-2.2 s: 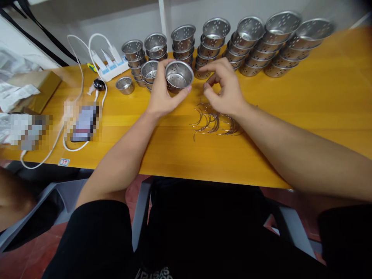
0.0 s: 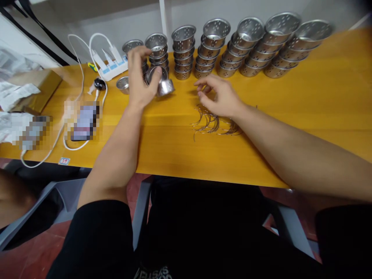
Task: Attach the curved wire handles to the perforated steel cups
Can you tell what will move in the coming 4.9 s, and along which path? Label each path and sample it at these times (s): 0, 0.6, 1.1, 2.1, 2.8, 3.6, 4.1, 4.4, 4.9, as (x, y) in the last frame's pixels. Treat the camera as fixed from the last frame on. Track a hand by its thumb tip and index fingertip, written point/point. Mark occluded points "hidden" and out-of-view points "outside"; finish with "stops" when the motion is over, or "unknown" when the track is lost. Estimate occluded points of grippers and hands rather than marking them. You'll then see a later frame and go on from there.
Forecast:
perforated steel cup: (166, 88) (174, 122) (178, 118) (186, 104) (198, 82) (144, 57) (150, 64) stops
left hand: (187, 102)/(181, 62) (163, 86)/(162, 56) (160, 83)/(153, 59) (163, 83)/(156, 58) (193, 105)/(193, 65) (150, 65)/(137, 57) (155, 70)/(149, 65) (154, 71)/(144, 54) (118, 69)/(105, 54)
right hand: (192, 97)/(191, 88) (180, 133)/(169, 117) (180, 131)/(174, 116) (181, 120)/(178, 93) (193, 91)/(194, 61) (196, 93)/(188, 76) (191, 94)/(186, 84) stops

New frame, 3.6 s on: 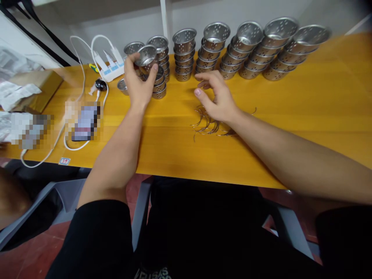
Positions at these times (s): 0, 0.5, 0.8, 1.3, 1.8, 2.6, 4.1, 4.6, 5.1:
perforated steel cup: (145, 59) (151, 66) stops
perforated steel cup: (123, 87) (123, 87) (123, 87) hidden hidden (179, 67) (188, 86) (182, 83) (184, 82)
curved wire handle: hidden hidden hidden hidden hidden hidden (206, 104) (209, 105) (212, 97)
left hand: (151, 66)/(138, 58) (156, 71)/(150, 67) (155, 72)/(145, 56) (119, 70)/(107, 55) unknown
right hand: (197, 94)/(189, 78) (192, 95)/(186, 86) (192, 95)/(186, 85) (191, 94)/(185, 84) (191, 95)/(186, 86) (190, 94)/(186, 84) (213, 107)/(207, 109) (219, 101)/(213, 108) (222, 97)/(220, 103)

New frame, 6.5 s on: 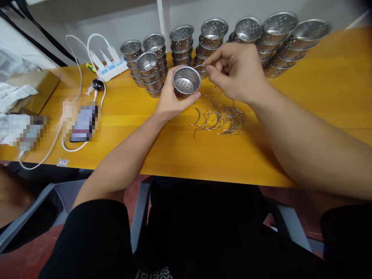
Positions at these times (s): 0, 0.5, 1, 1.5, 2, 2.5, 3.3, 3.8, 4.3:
curved wire handle: (199, 67) (199, 68) (200, 69) (200, 69) (195, 73) (195, 74) (191, 83) (190, 86) (188, 88)
left hand: (195, 92)/(185, 60) (197, 97)/(186, 65) (196, 99)/(189, 67) (198, 93)/(189, 61) (198, 97)/(189, 64) (203, 99)/(190, 64) (195, 96)/(192, 78) (199, 97)/(194, 74) (196, 99)/(192, 78)
right hand: (195, 70)/(201, 72) (195, 76)/(204, 73) (196, 73)/(201, 74) (197, 73)/(199, 73) (188, 79)/(197, 79) (188, 83)/(195, 80) (189, 91)/(195, 87) (187, 95)/(199, 86) (184, 96)/(198, 87)

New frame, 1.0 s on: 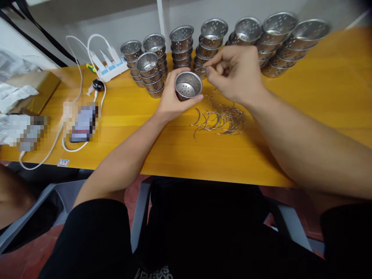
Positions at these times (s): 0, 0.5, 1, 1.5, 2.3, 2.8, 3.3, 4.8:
perforated steel cup: (188, 86) (190, 83) (190, 85) (192, 86) (187, 87) (189, 87) (189, 87) (138, 49)
curved wire handle: (201, 69) (200, 69) (195, 73) (195, 74) (191, 83) (190, 86) (188, 88) hidden
left hand: (197, 99)/(189, 67) (198, 93)/(189, 61) (198, 97)/(189, 65) (203, 99)/(190, 64) (195, 96)/(192, 79) (199, 97)/(194, 74) (196, 99)/(192, 78) (145, 56)/(122, 39)
right hand: (196, 73)/(201, 74) (197, 73)/(199, 73) (188, 79)/(197, 79) (188, 83)/(195, 80) (190, 91)/(195, 87) (187, 95)/(199, 87) (185, 96)/(198, 87) (192, 89)/(193, 79)

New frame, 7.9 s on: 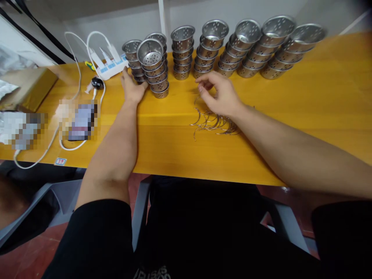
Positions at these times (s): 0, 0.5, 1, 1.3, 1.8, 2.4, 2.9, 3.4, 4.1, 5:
perforated steel cup: (150, 54) (150, 54) (150, 54) (150, 54) (150, 54) (147, 55) (138, 57) (123, 57) stops
stack of perforated steel cups: (156, 77) (156, 77) (156, 77) (156, 77) (156, 77) (154, 74) (145, 76) (133, 76) stops
stack of perforated steel cups: (135, 65) (131, 70) (127, 75) (127, 95) (186, 99) (191, 95) (192, 94) (192, 94) (192, 93) (195, 85)
perforated steel cup: (131, 49) (126, 55) (122, 62) (121, 85) (186, 87) (192, 82) (193, 82) (193, 82) (194, 81) (196, 69)
right hand: (192, 92)/(192, 86) (192, 94)/(192, 88) (192, 94)/(192, 89) (191, 92)/(190, 88) (185, 123)/(187, 64) (183, 120)/(189, 60) (180, 119)/(187, 61) (182, 118)/(187, 68) (182, 117)/(187, 70) (181, 106)/(192, 64)

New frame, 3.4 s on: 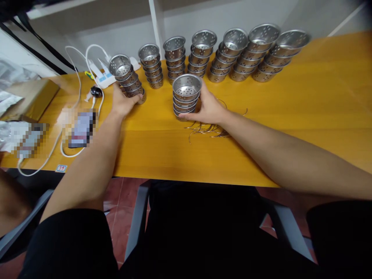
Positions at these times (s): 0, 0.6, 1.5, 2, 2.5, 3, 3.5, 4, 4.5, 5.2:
stack of perforated steel cups: (187, 99) (187, 99) (189, 91) (202, 82) (217, 76) (212, 78) stops
perforated steel cup: (187, 88) (187, 87) (189, 76) (168, 81) (173, 88) (174, 90) (181, 93) (183, 95) (180, 95) (178, 92)
curved wire handle: hidden hidden hidden hidden hidden hidden hidden (219, 111) (216, 114) (209, 105)
left hand: (146, 94)/(130, 82) (163, 87)/(141, 53) (193, 90)/(183, 67) (174, 90)/(162, 68) (179, 98)/(167, 82) (180, 100)/(169, 84) (187, 104)/(176, 86) (189, 107)/(179, 87) (190, 107)/(179, 87) (189, 100)/(179, 79)
right hand: (177, 122)/(181, 75) (178, 122)/(181, 77) (177, 111)/(186, 71) (185, 113)/(185, 74) (204, 86)/(222, 54) (228, 81)/(225, 81) (226, 103)/(225, 104) (226, 112)/(227, 114) (223, 111)/(226, 113) (214, 101)/(209, 104)

